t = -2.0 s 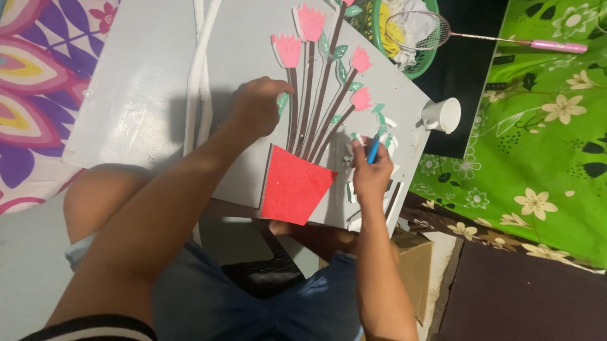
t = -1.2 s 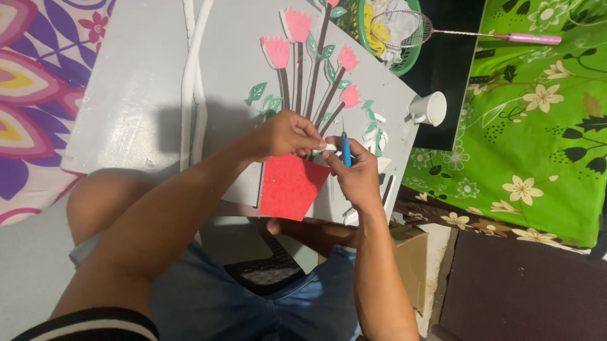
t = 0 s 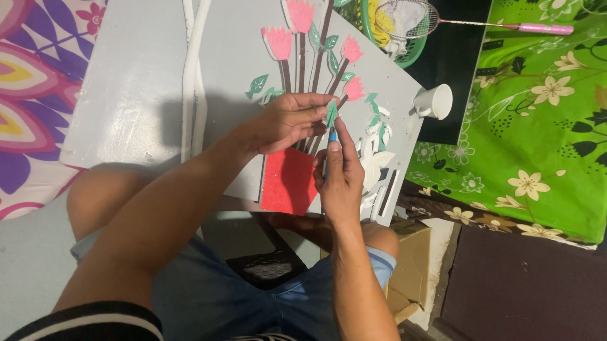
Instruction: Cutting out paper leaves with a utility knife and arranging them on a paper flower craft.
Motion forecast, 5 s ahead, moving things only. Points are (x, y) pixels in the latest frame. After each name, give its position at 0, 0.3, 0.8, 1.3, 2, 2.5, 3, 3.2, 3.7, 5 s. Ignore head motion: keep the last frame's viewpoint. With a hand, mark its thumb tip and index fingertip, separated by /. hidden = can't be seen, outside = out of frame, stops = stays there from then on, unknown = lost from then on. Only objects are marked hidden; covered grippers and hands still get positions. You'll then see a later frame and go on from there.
blue utility knife: (330, 159) (329, 163) (330, 167) (330, 174) (330, 183) (333, 188) (335, 187) (335, 185) (333, 186) (329, 178)
green paper leaf with white backing: (331, 113) (331, 115) (332, 116) (332, 118) (332, 118) (333, 119) stops
left hand: (325, 110)/(338, 101) (326, 111)/(339, 102) (327, 111)/(340, 102) (328, 113)/(340, 102) (326, 112)/(339, 102) (325, 114)/(338, 105) (326, 118)/(340, 112) stops
right hand: (336, 146)/(337, 123) (336, 146)/(336, 124) (336, 147)/(336, 124) (336, 149)/(336, 124) (334, 155)/(336, 123) (336, 158)/(337, 124) (344, 157)/(346, 126) (344, 156)/(344, 125) (340, 158)/(342, 125) (339, 153)/(342, 127)

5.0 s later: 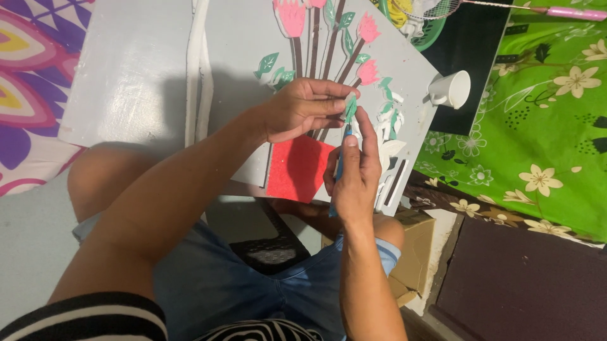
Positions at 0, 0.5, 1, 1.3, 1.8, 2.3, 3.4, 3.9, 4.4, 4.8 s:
blue utility knife: (340, 167) (341, 170) (342, 174) (342, 174) (342, 173) (342, 175) (343, 177) (343, 176) (344, 182) (347, 190)
right hand: (352, 141)/(356, 112) (349, 140)/(357, 111) (355, 144)/(359, 114) (354, 146)/(360, 113) (355, 143)/(359, 113) (353, 145)/(358, 114) (355, 148)/(359, 117) (353, 147)/(358, 117) (352, 152)/(356, 119) (359, 158)/(363, 123)

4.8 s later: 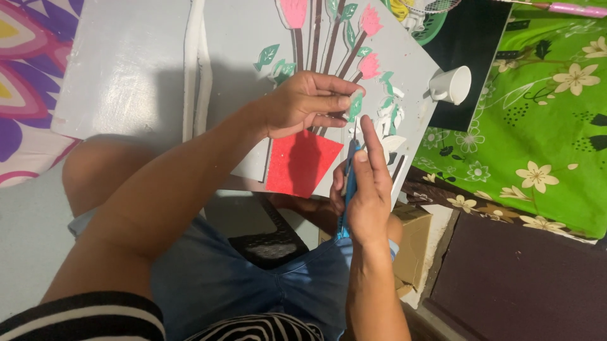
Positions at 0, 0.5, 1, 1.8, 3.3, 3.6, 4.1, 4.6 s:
blue utility knife: (350, 186) (350, 182) (352, 184) (366, 174) (386, 149) (400, 116) (350, 165) (348, 165)
green paper leaf with white backing: (356, 105) (357, 110) (356, 111) (354, 103) (352, 106) (352, 112) (350, 92) (352, 95)
left hand: (348, 101)/(361, 93) (349, 105)/(362, 95) (349, 106)/(361, 97) (346, 97)/(363, 88) (347, 102)/(365, 86) (346, 107)/(364, 91) (343, 92)/(357, 77) (344, 96)/(358, 80)
right hand: (362, 154)/(367, 118) (364, 147)/(368, 112) (362, 151)/(364, 114) (371, 145)/(374, 114) (367, 140)/(378, 112) (384, 98)/(404, 77) (370, 132)/(364, 104) (364, 128)/(360, 101)

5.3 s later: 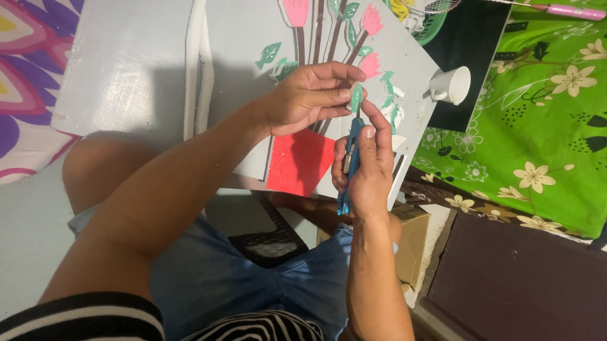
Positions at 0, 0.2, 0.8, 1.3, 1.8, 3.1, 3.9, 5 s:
blue utility knife: (350, 163) (350, 164) (349, 169) (354, 171) (357, 175) (355, 175) (355, 177) (360, 171)
green paper leaf with white backing: (356, 99) (356, 98) (356, 100) (357, 102) (357, 108) (356, 107) (356, 108) (353, 85)
left hand: (347, 96)/(363, 80) (347, 97)/(363, 81) (348, 97)/(364, 81) (349, 96)/(366, 80) (351, 101)/(370, 87) (350, 99)/(370, 85) (351, 101)/(368, 88) (344, 85)/(361, 66)
right hand: (369, 127)/(363, 102) (369, 127)/(363, 102) (364, 130)/(362, 103) (374, 135)/(365, 107) (374, 140)/(365, 114) (373, 138)/(364, 112) (373, 140)/(363, 111) (360, 162)/(363, 123)

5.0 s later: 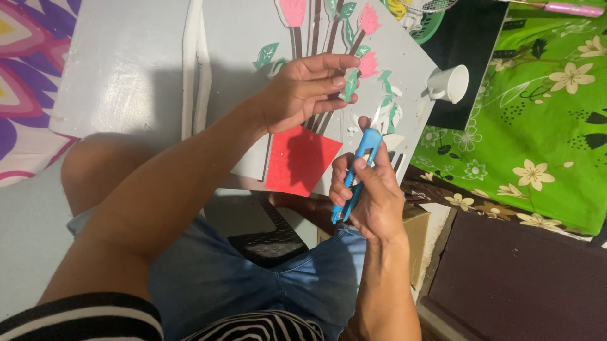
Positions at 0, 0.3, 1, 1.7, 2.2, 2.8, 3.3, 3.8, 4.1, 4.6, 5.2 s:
blue utility knife: (358, 170) (356, 163) (355, 159) (347, 152) (345, 151) (345, 151) (345, 152) (343, 157) (346, 162) stops
green paper leaf with white backing: (350, 84) (348, 77) (349, 79) (350, 87) (352, 91) (352, 93) (352, 93) (351, 98) stops
left hand: (341, 85)/(357, 65) (340, 77)/(354, 55) (340, 79)/(355, 57) (341, 85)/(355, 69) (343, 90)/(357, 74) (344, 91)/(359, 77) (344, 92)/(359, 78) (345, 96)/(359, 82) (345, 96)/(360, 81) stops
right hand: (357, 161)/(360, 122) (360, 159)/(354, 126) (353, 158)/(358, 130) (364, 129)/(362, 99) (359, 126)/(360, 97) (359, 126)/(361, 97) (358, 126)/(360, 98) (353, 132)/(357, 99) (358, 136)/(360, 105) stops

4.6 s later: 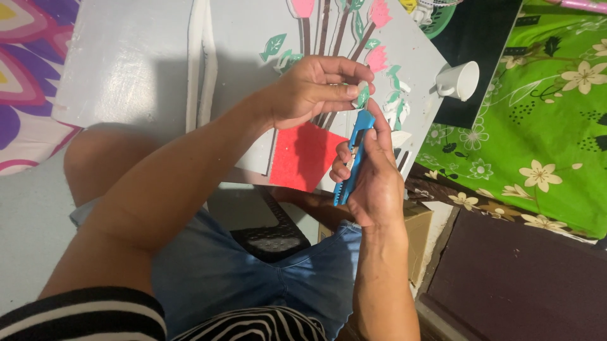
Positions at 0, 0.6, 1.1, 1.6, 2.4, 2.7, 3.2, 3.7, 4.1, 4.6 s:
blue utility knife: (354, 156) (353, 161) (361, 161) (359, 158) (357, 161) (359, 164) (359, 162) (357, 164) (366, 165) (381, 203)
green paper leaf with white backing: (362, 96) (362, 97) (361, 102) (361, 102) (359, 103) (360, 104) (361, 104) (360, 106) (360, 99) (339, 64)
left hand: (356, 95)/(372, 81) (357, 96)/(373, 80) (357, 94)/(378, 84) (358, 95)/(376, 86) (356, 99)/(375, 90) (357, 99)/(376, 90) (358, 100)/(377, 90) (358, 103)/(375, 93) (353, 93)/(376, 79) (346, 72)/(349, 51)
right hand: (370, 129)/(370, 99) (369, 132)/(369, 102) (374, 133)/(368, 107) (369, 130)/(364, 106) (362, 134)/(361, 108) (368, 136)/(363, 111) (371, 133)/(364, 109) (363, 136)/(361, 111) (387, 136)/(362, 121) (382, 192)/(374, 175)

